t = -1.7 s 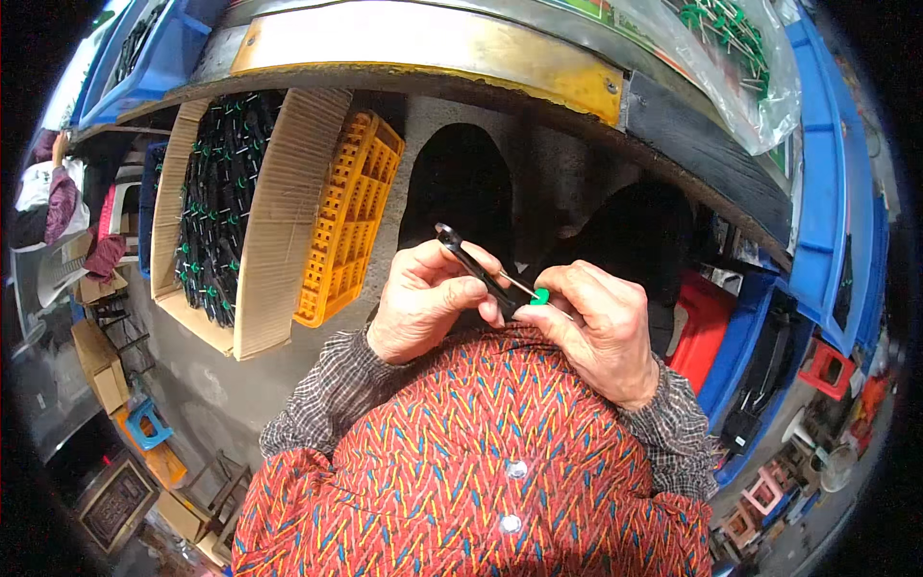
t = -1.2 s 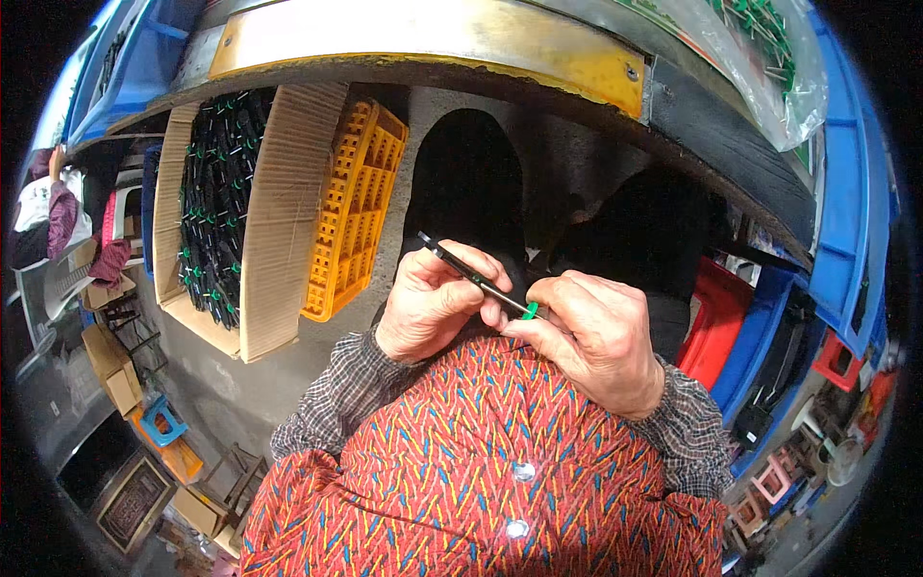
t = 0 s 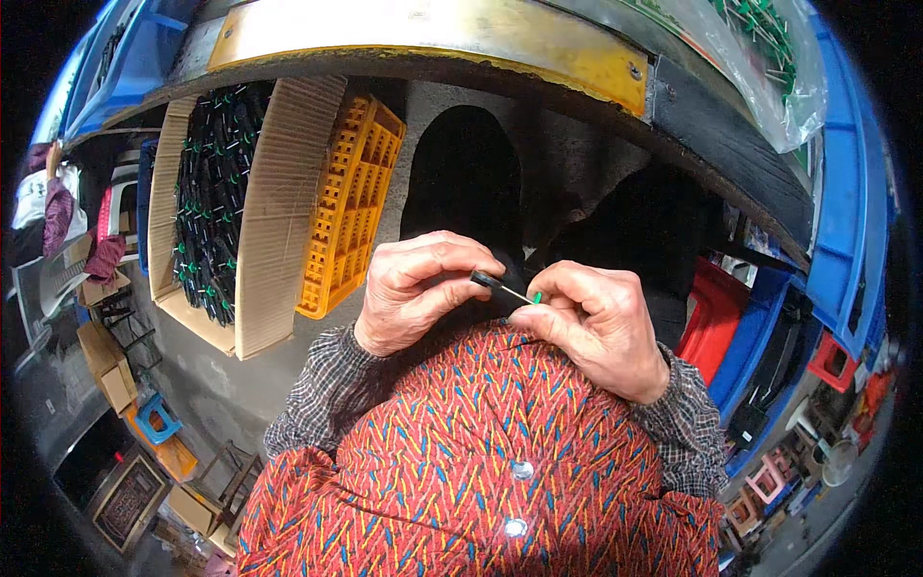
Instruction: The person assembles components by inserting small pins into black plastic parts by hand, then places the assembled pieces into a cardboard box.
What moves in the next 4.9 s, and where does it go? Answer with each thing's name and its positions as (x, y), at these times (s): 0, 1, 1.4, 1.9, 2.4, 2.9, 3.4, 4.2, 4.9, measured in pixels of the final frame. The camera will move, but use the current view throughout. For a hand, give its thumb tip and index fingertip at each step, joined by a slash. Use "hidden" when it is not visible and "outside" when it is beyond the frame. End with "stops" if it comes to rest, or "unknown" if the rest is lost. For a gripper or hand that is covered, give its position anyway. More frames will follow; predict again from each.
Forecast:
black plastic part: (492, 287) (510, 276) (507, 268) (508, 257) (511, 255) (515, 256) (552, 257) (561, 282) (563, 280)
metal pin with green gear: (537, 300) (540, 300) (538, 290) (540, 279) (541, 274) (543, 272) (577, 275) (572, 281) (568, 275)
left hand: (484, 288)/(491, 265) (501, 296)/(501, 277) (496, 292)/(494, 277) (501, 285)/(498, 269) (503, 281)/(504, 265) (509, 280)/(503, 267) (535, 285)/(535, 272) (550, 291)/(546, 274) (554, 287)/(546, 271)
right hand: (517, 319)/(545, 307) (536, 301)/(551, 290) (526, 318)/(546, 283) (533, 292)/(545, 270) (533, 285)/(541, 260) (534, 287)/(547, 266) (567, 290)/(574, 267) (570, 296)/(572, 267) (569, 294)/(561, 269)

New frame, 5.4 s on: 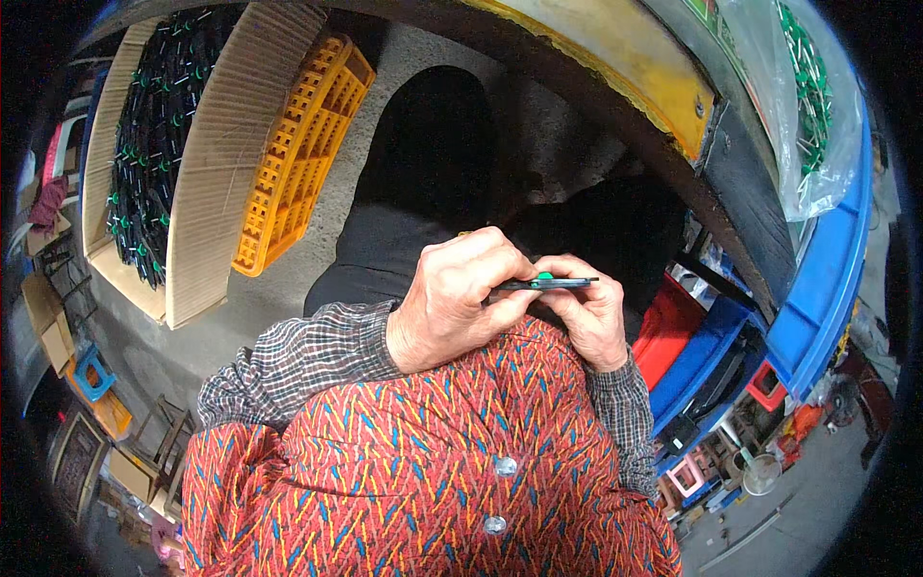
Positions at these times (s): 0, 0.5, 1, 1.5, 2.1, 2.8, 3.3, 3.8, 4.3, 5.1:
black plastic part: (537, 286) (537, 286) (536, 285) (538, 287) (536, 286) (533, 292) (548, 302) (547, 304) (555, 299) hidden
metal pin with green gear: (544, 278) (545, 279) (543, 276) (548, 277) (551, 279) (554, 296) (561, 308) (568, 320) (564, 322) hidden
right hand: (539, 295)/(534, 271) (538, 295)/(536, 267) (545, 289)/(531, 274) (541, 292)/(534, 271) (548, 289)/(533, 276) (548, 307)/(542, 295) (574, 324)/(571, 307) (812, 383)/(815, 379) (806, 313)/(801, 319) (814, 289)/(816, 294)

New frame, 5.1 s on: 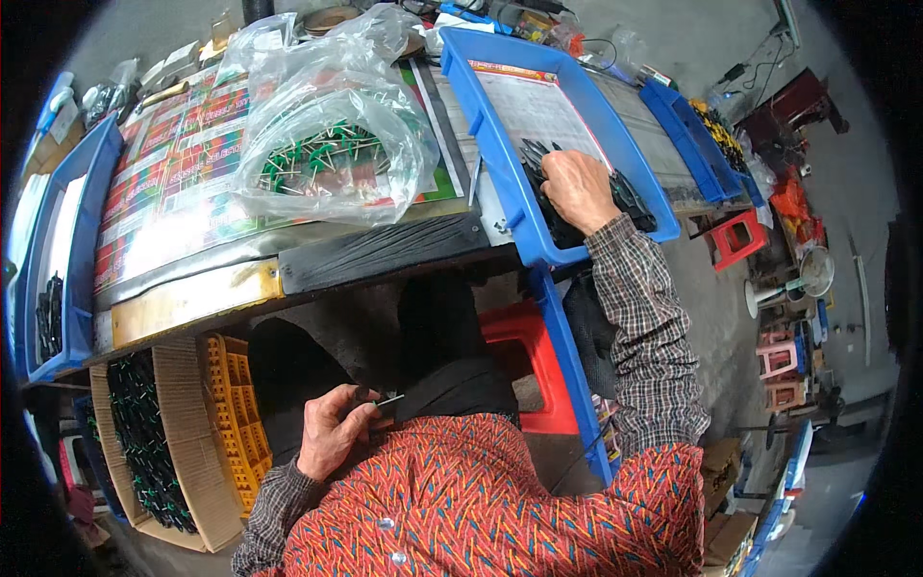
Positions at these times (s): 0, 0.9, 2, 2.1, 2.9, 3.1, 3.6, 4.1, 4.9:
black plastic part: hidden (352, 403) (329, 405) (327, 405) (337, 403) (342, 398) (351, 393) (353, 391) (362, 396)
metal pin with green gear: hidden (374, 407) (354, 407) (353, 407) (358, 395) (363, 390) (368, 385) (369, 382) (384, 389)
black plastic part: hidden (559, 151) (450, 295) (450, 295) (427, 349) (424, 352) (417, 355) (415, 355) (423, 360)
right hand: (551, 179)/(559, 178) (552, 201)/(576, 197) (448, 313)/(444, 303) (445, 315)/(441, 305) (414, 375)/(411, 359) (412, 376)/(408, 361) (413, 378)/(404, 363) (410, 376)/(401, 365) (410, 382)/(407, 370)

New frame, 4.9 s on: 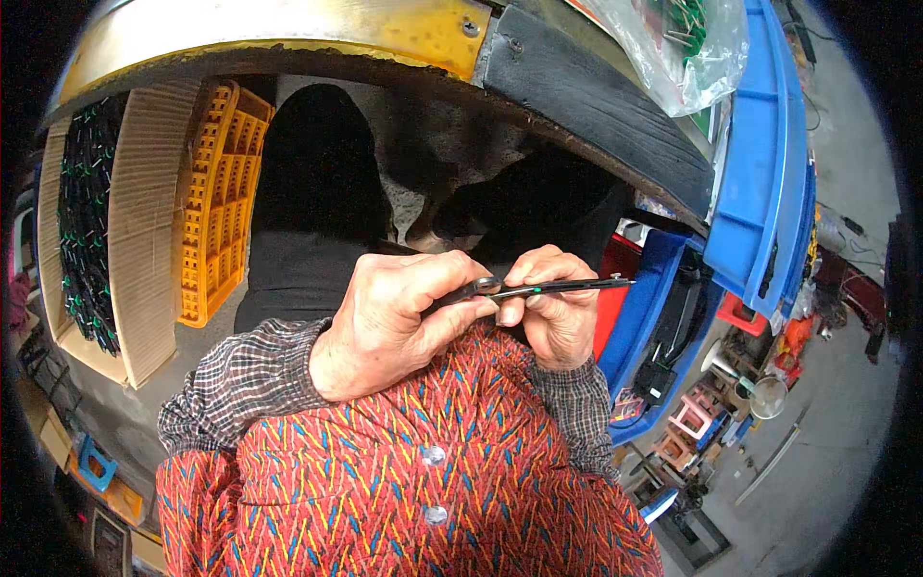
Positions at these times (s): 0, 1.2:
black plastic part: (562, 287) (535, 282)
left hand: (485, 307)/(486, 287) (459, 305)/(473, 285)
right hand: (528, 304)/(530, 283) (515, 282)/(516, 266)

